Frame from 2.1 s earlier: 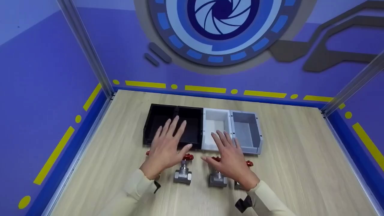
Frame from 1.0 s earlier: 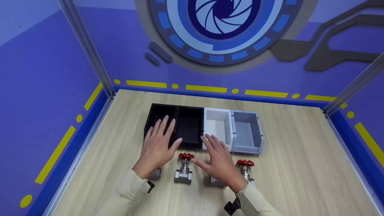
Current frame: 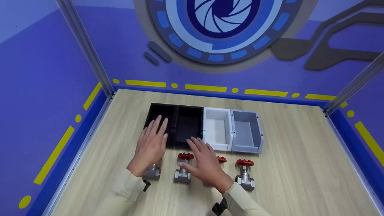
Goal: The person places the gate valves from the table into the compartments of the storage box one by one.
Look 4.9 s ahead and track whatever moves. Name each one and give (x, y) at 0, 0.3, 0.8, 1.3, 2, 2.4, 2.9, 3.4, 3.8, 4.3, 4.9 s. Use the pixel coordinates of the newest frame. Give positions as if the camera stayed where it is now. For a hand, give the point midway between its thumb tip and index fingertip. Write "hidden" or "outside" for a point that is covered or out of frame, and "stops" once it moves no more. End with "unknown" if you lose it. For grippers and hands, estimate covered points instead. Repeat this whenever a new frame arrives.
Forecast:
left hand: (170, 129) (167, 129) (162, 129) (157, 130) (149, 130) (147, 131) (148, 129) (147, 129) (148, 128) stops

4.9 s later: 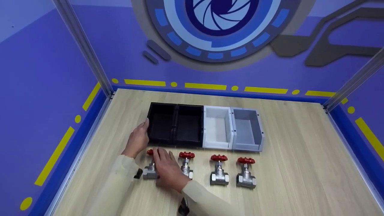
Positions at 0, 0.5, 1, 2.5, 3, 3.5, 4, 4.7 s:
metal gate valve with red handwheel: (152, 166) (152, 166) (153, 163) (154, 157) (155, 153) (157, 148) (160, 142) (160, 136)
right hand: (158, 166) (158, 167) (159, 165) (160, 158) (161, 153) (163, 148) (166, 143) (167, 136)

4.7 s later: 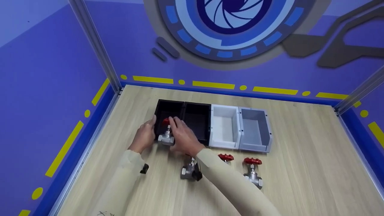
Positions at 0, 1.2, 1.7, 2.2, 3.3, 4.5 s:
metal gate valve with red handwheel: (167, 133) (167, 127) (167, 125) (167, 124) stops
right hand: (173, 134) (172, 127) (172, 126) (171, 125) stops

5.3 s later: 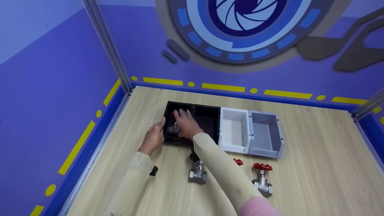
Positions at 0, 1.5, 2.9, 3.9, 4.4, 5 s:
left hand: (166, 125) (166, 125) (166, 125) (166, 126) (168, 126) (176, 124)
right hand: (180, 125) (181, 125) (177, 123) (183, 120) (187, 121) (193, 124)

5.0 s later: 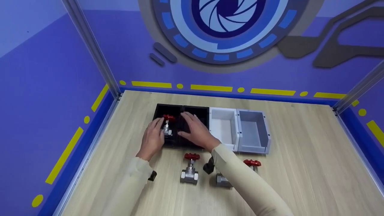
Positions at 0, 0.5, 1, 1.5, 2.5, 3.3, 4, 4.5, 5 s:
left hand: (166, 126) (175, 127) (180, 128) (183, 128) (184, 129) stops
right hand: (182, 125) (186, 130) (190, 137) (191, 144) (190, 164) (192, 170) stops

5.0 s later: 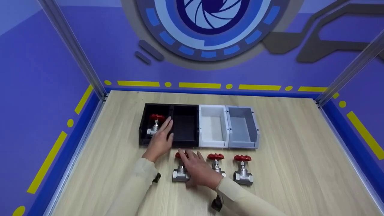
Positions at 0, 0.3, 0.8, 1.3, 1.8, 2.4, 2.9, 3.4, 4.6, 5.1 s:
metal gate valve with red handwheel: (181, 168) (181, 168) (182, 168) (182, 166) (183, 164) (184, 162) (184, 159) (185, 155) (183, 149) (183, 146)
right hand: (185, 169) (185, 170) (185, 170) (186, 167) (186, 165) (187, 162) (188, 160) (188, 156) (187, 149) (187, 146)

